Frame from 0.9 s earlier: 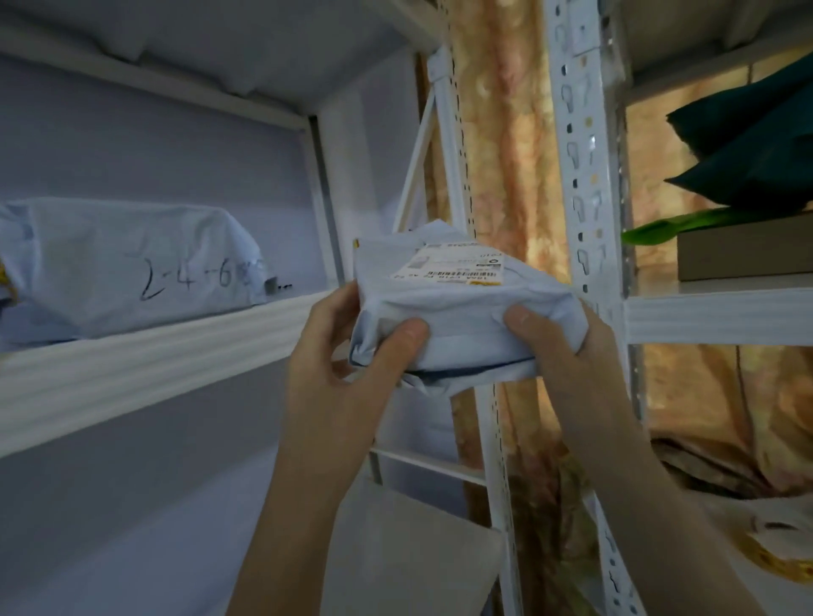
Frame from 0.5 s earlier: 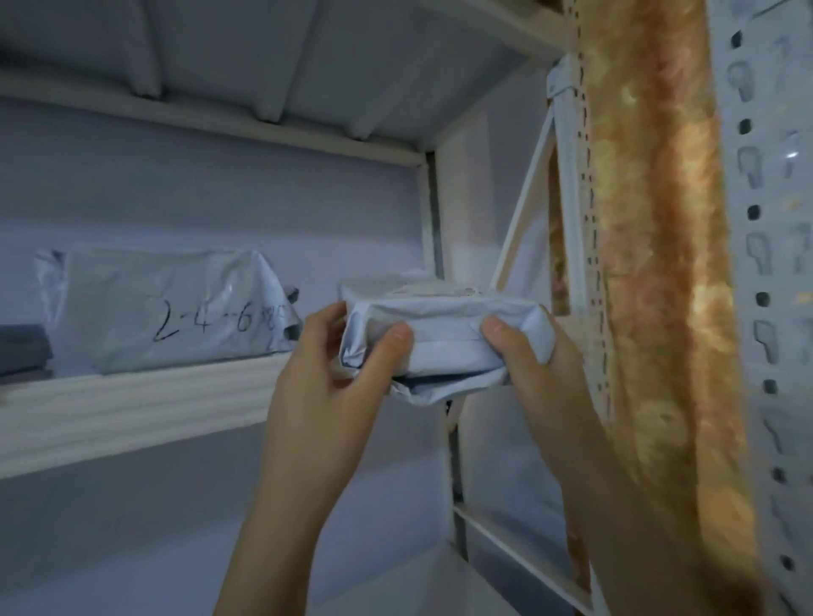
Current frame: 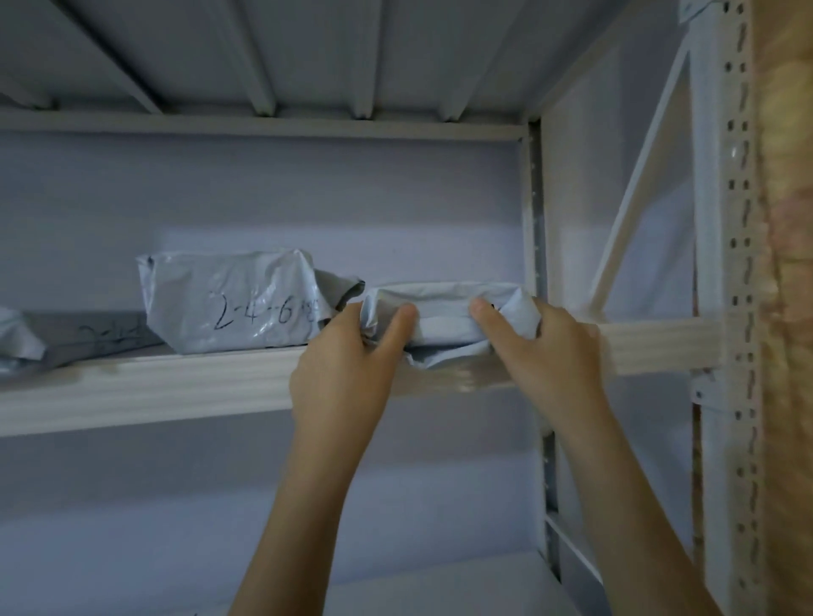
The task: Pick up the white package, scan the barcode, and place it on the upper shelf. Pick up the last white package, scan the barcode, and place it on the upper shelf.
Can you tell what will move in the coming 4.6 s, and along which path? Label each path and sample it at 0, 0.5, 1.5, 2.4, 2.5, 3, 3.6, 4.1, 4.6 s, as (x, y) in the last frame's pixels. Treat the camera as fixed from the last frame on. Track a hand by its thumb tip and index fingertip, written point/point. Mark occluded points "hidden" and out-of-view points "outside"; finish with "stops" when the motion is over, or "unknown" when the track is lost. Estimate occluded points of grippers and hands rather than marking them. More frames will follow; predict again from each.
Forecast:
left hand: (410, 301)/(386, 336) (415, 345)/(391, 309) outside outside outside outside outside outside outside
right hand: (471, 298)/(489, 325) (465, 360)/(478, 302) outside outside outside outside outside outside outside

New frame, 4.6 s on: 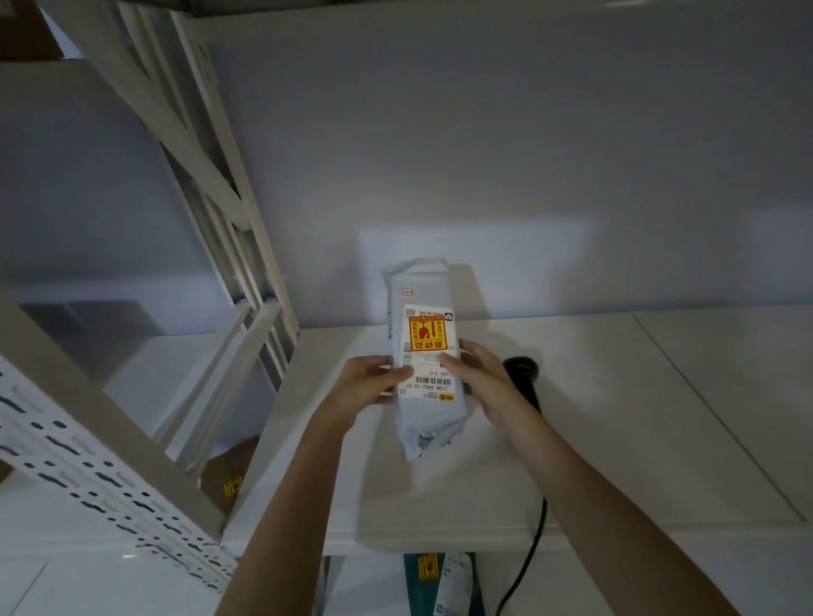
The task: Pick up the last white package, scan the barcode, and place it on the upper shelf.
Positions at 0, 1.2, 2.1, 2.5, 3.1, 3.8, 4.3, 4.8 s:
long white package with yellow sticker: (426, 358) (426, 309) (427, 342) (555, 358) outside hidden hidden hidden
black handheld barcode scanner: (525, 387) (500, 386) (504, 399) (525, 414) (525, 414) hidden hidden hidden
left hand: (412, 370)/(408, 362) (430, 345)/(411, 336) (415, 349)/(400, 339) (533, 349)/(528, 346) outside unknown
right hand: (437, 358)/(439, 345) (483, 402)/(492, 410) (485, 392)/(491, 407) (576, 416)/(589, 349) outside unknown

